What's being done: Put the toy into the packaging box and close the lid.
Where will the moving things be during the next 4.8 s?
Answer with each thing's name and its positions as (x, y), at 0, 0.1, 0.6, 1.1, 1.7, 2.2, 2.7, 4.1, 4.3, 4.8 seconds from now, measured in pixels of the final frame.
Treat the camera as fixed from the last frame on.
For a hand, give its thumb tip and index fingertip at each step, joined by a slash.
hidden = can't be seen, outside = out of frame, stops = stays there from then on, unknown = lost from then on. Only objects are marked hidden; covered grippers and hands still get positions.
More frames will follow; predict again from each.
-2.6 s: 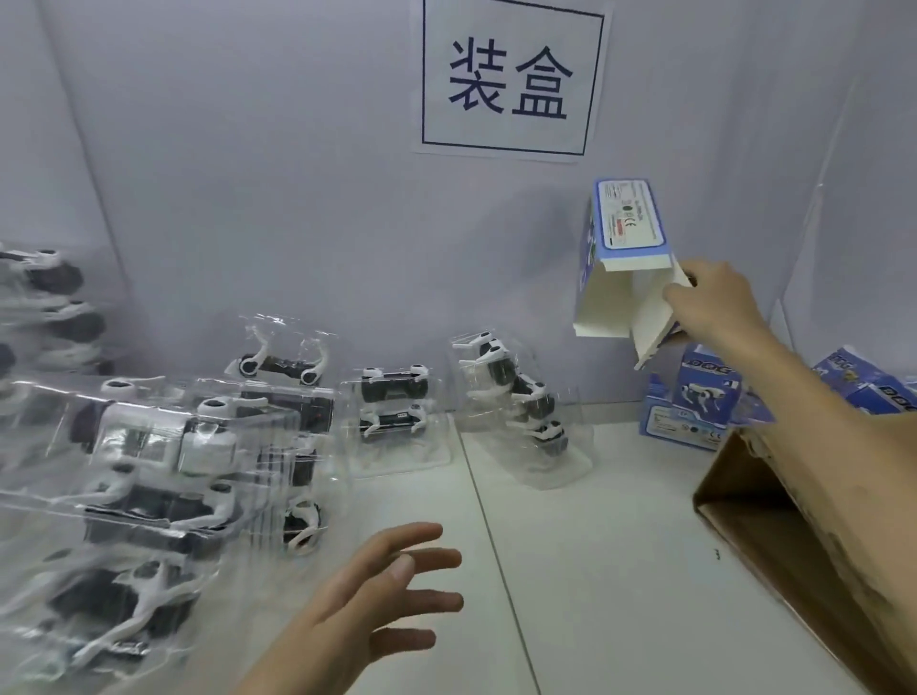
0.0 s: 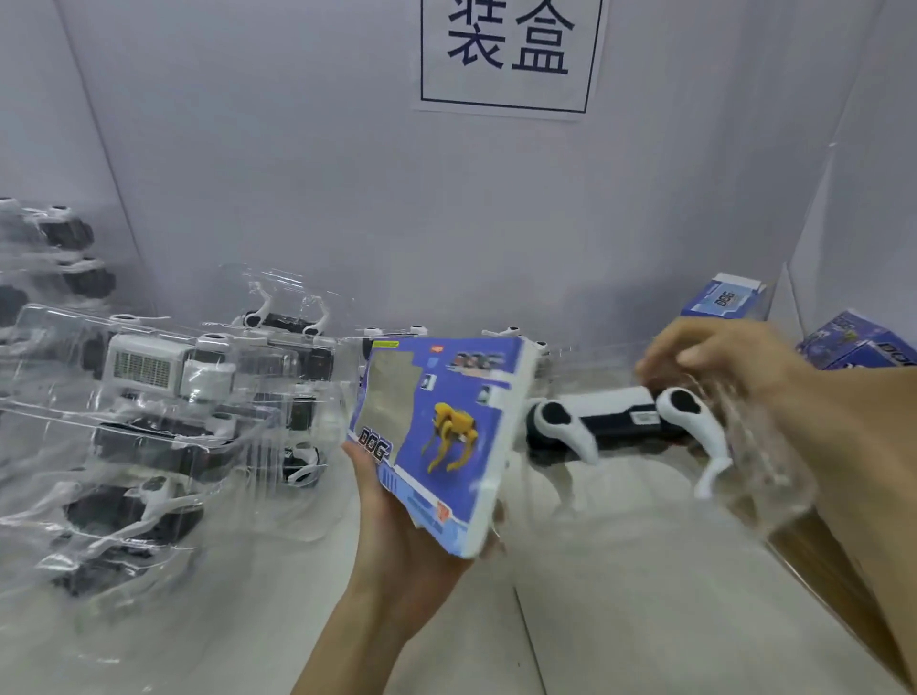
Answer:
blue DOG toy box: (434, 434) (437, 426) (461, 432) (464, 427) (507, 481) (514, 500) (521, 495) (502, 504) (508, 503) (519, 506)
robot dog toy in clear tray: (630, 437) (618, 412) (456, 412) (436, 425) (520, 423) hidden hidden hidden hidden hidden
left hand: (427, 449)/(429, 414) (378, 435)/(450, 427) (443, 445)/(510, 449) (457, 436)/(525, 466) (457, 500)/(451, 489) (505, 465)/(462, 375) (498, 457)/(518, 404) (454, 429)/(469, 415) (482, 444)/(489, 428) (552, 449)/(539, 423)
right hand: (785, 254)/(751, 268) (661, 339)/(635, 353) (641, 372)/(611, 377) (493, 437)/(502, 394) (505, 390)/(526, 351) (492, 411)/(447, 403) (571, 367)/(559, 332) (530, 437)/(538, 427) (512, 413)/(488, 375) (523, 360)/(523, 371)

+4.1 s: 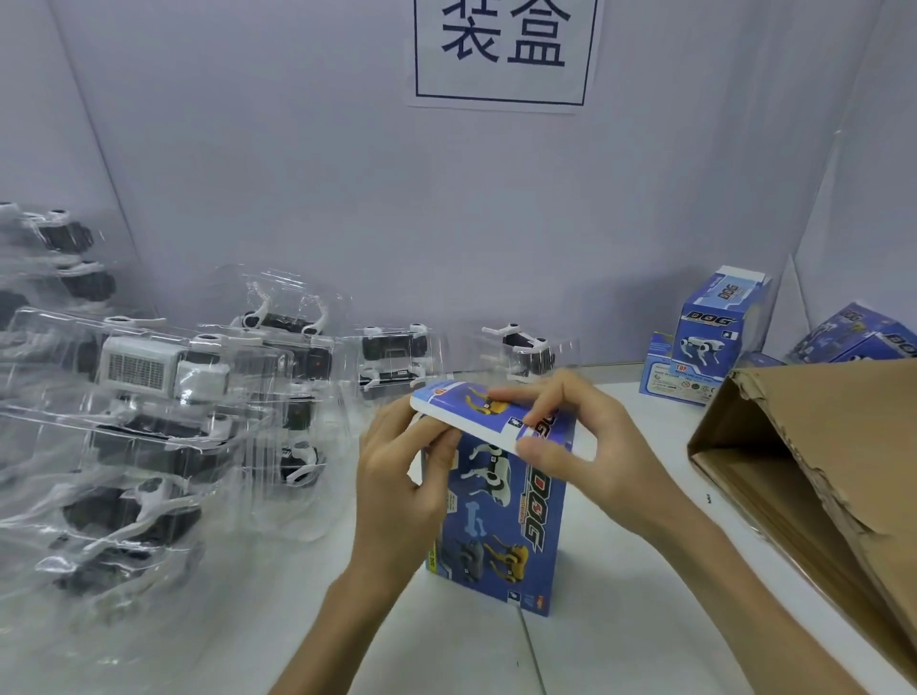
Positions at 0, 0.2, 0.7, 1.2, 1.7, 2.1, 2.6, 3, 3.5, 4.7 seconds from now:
blue DOG toy box: (497, 502) (503, 500) (513, 504) (508, 507) (503, 503) (492, 505) (485, 509) (493, 507) (494, 506) (477, 428)
left hand: (448, 426)/(464, 412) (476, 441)/(483, 425) (546, 446)/(534, 419) (536, 463)/(509, 435) (507, 466)/(475, 416) (493, 467)/(464, 427) (489, 470)/(458, 422) (494, 470)/(475, 432) (501, 461)/(491, 414) (371, 432)/(435, 470)
right hand: (523, 434)/(532, 424) (504, 409)/(480, 371) (516, 355)/(513, 367) (502, 423)/(458, 384) (480, 410)/(457, 386) (484, 412)/(455, 387) (487, 426)/(446, 396) (513, 432)/(463, 402) (509, 479)/(494, 429) (573, 458)/(594, 437)

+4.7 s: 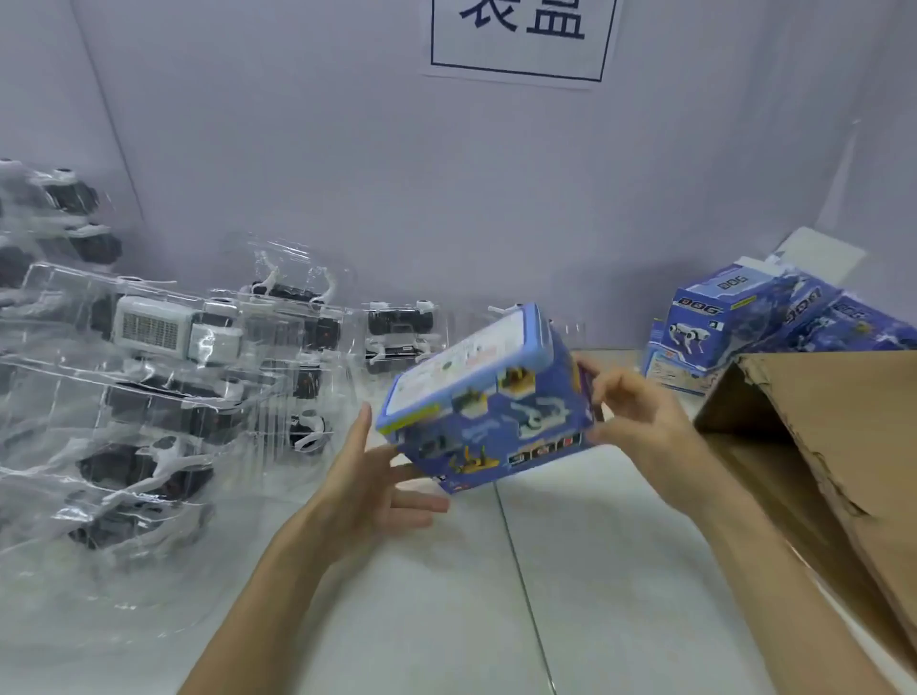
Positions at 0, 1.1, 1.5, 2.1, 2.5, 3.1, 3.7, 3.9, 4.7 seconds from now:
blue DOG toy box: (484, 401) (502, 447) (500, 440) (609, 316) outside hidden hidden hidden hidden
robot dog toy in clear tray: hidden (505, 437) (519, 440) (638, 297) hidden hidden hidden hidden hidden
robot dog toy in clear tray: (528, 325) (528, 325) (528, 325) (528, 325) (528, 325) (527, 330) (537, 347) (509, 472) (543, 488)
left hand: (379, 402)/(439, 442) (452, 445)/(428, 389) (464, 448)/(403, 352) (326, 406)/(373, 408) (354, 412)/(394, 417) (432, 460)/(448, 468) (396, 429)/(410, 432) (397, 420)/(409, 419) (487, 463)/(471, 437)
right hand: (576, 433)/(599, 413) (579, 416)/(557, 397) (571, 440)/(546, 422) (696, 341)/(653, 350) (730, 393)/(726, 381) (516, 354)/(526, 320) (562, 374)/(570, 358) (550, 522)/(542, 490) (733, 283)/(729, 283)

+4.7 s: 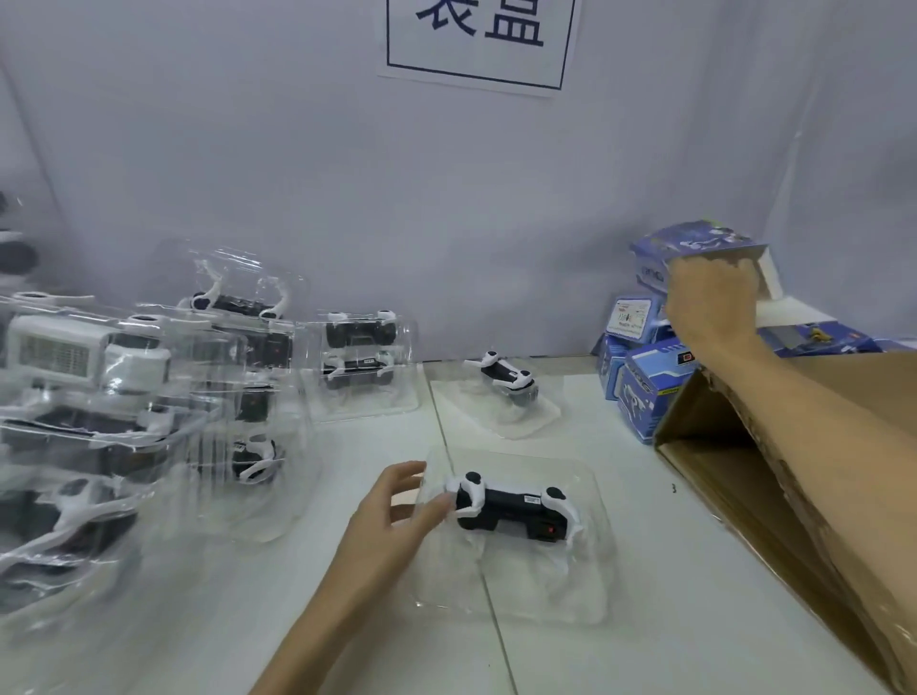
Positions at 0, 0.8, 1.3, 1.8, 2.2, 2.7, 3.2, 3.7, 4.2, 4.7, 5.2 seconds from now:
robot dog toy in clear tray: (513, 519) (511, 527) (511, 527) (511, 527) (530, 522) (546, 518) (678, 442) (637, 435) (463, 456) (635, 409) (469, 467)
blue DOG toy box: (702, 261) (431, 384) (408, 428) (432, 402) (427, 382) (430, 447) (387, 441) (423, 458) (439, 480) (445, 458) (444, 494)
left hand: (454, 489)/(437, 460) (356, 424)/(405, 406) (324, 442)/(365, 394) (377, 428)/(446, 425) (413, 413)/(487, 417) (355, 437)/(438, 447) (327, 456)/(410, 459) (376, 467)/(438, 465) (428, 486)/(453, 478) (415, 447)/(484, 444) (376, 502)/(537, 563)
right hand: (694, 291)/(690, 291) (540, 444)/(496, 448) (549, 450)/(509, 446) (484, 453)/(487, 409) (511, 454)/(490, 413) (561, 593)/(532, 494) (696, 517)/(627, 388) (625, 526)/(556, 394) (505, 562)/(492, 457) (678, 447)/(655, 380) (467, 478)/(446, 421)

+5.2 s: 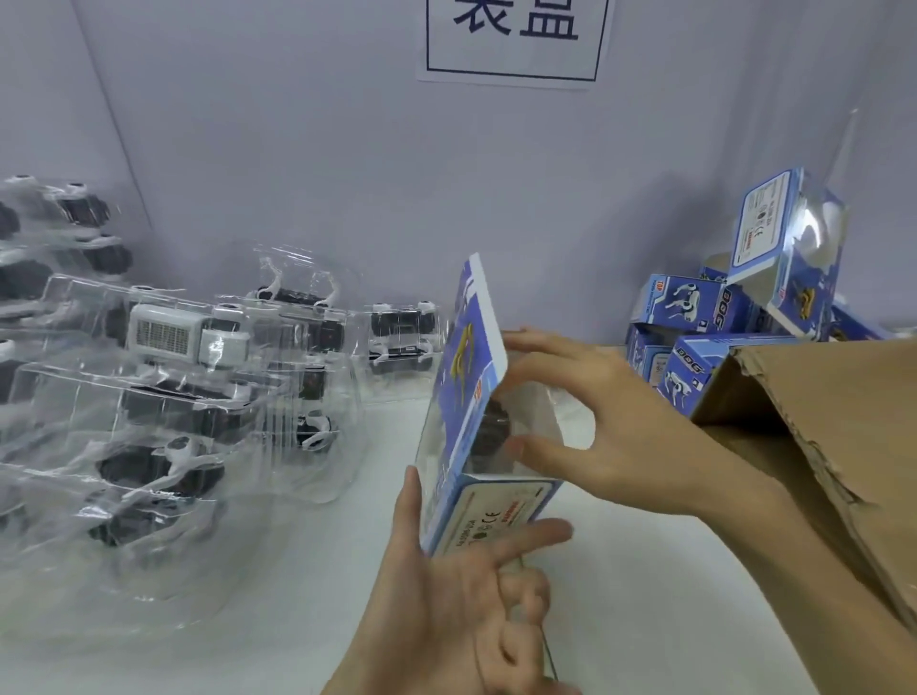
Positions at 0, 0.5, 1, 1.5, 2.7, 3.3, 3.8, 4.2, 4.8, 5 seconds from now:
robot dog toy in clear tray: (502, 427) (502, 419) (502, 412) (502, 406) hidden hidden hidden hidden hidden hidden
blue DOG toy box: (480, 437) (486, 489) (511, 496) (511, 491) (500, 474) (484, 450) (479, 442) (493, 454) stops
left hand: (422, 457)/(562, 514) (513, 453)/(456, 352) (504, 455)/(491, 399) (491, 446)/(481, 425) (450, 441)/(439, 389) (568, 464)/(417, 387) (570, 471)/(419, 390) (561, 482)/(457, 397) (562, 477)/(489, 413) (559, 461)/(513, 413)
right hand: (500, 438)/(482, 390) (461, 362)/(479, 412) (509, 406)/(500, 430) (562, 368)/(534, 371) (492, 414)/(478, 398) (482, 385)/(443, 357) (480, 410)/(430, 373) (516, 409)/(502, 389) (539, 437)/(513, 398) (553, 444)/(516, 390)

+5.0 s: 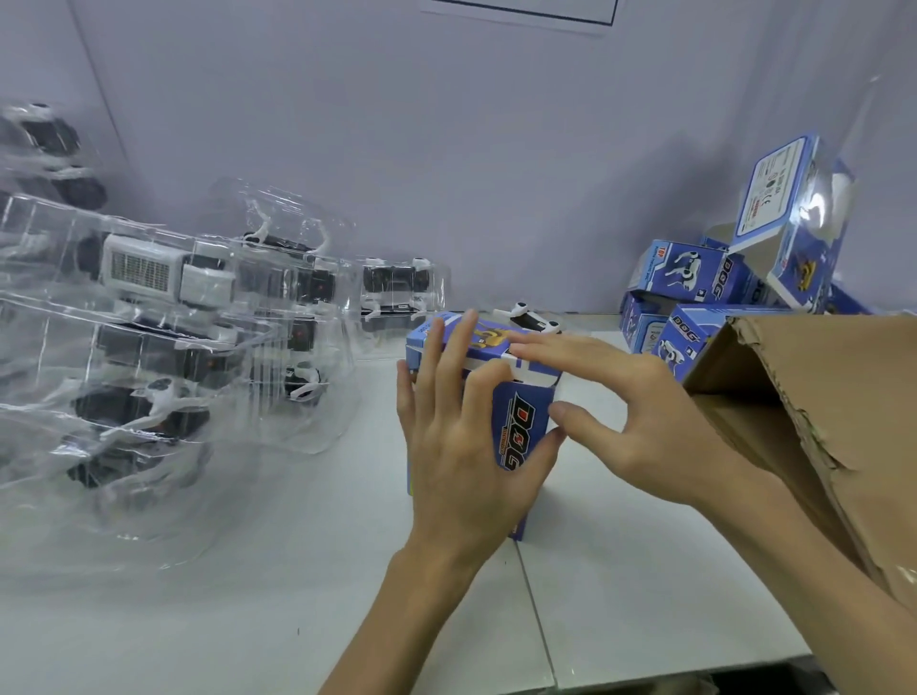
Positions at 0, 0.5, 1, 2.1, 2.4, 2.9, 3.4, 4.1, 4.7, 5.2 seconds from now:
robot dog toy in clear tray: hidden hidden hidden hidden hidden (497, 394) (515, 415) outside hidden hidden
blue DOG toy box: (494, 408) (498, 411) (490, 433) (507, 434) (491, 382) (497, 402) (515, 426) outside hidden hidden
left hand: (555, 416)/(511, 366) (543, 415)/(508, 355) (484, 385)/(487, 362) (506, 447)/(437, 333) (485, 440)/(445, 358) (432, 385)/(406, 348) (455, 409)/(449, 365) (399, 386)/(433, 369) (463, 478)/(447, 436) (457, 477)/(446, 426)
right hand: (550, 399)/(516, 341) (533, 407)/(518, 348) (529, 400)/(515, 358) (532, 378)/(514, 355) (539, 371)/(533, 336) (570, 402)/(563, 351) (595, 427)/(578, 391) (779, 329)/(797, 299) (490, 363)/(482, 332) (169, 287)/(207, 218)

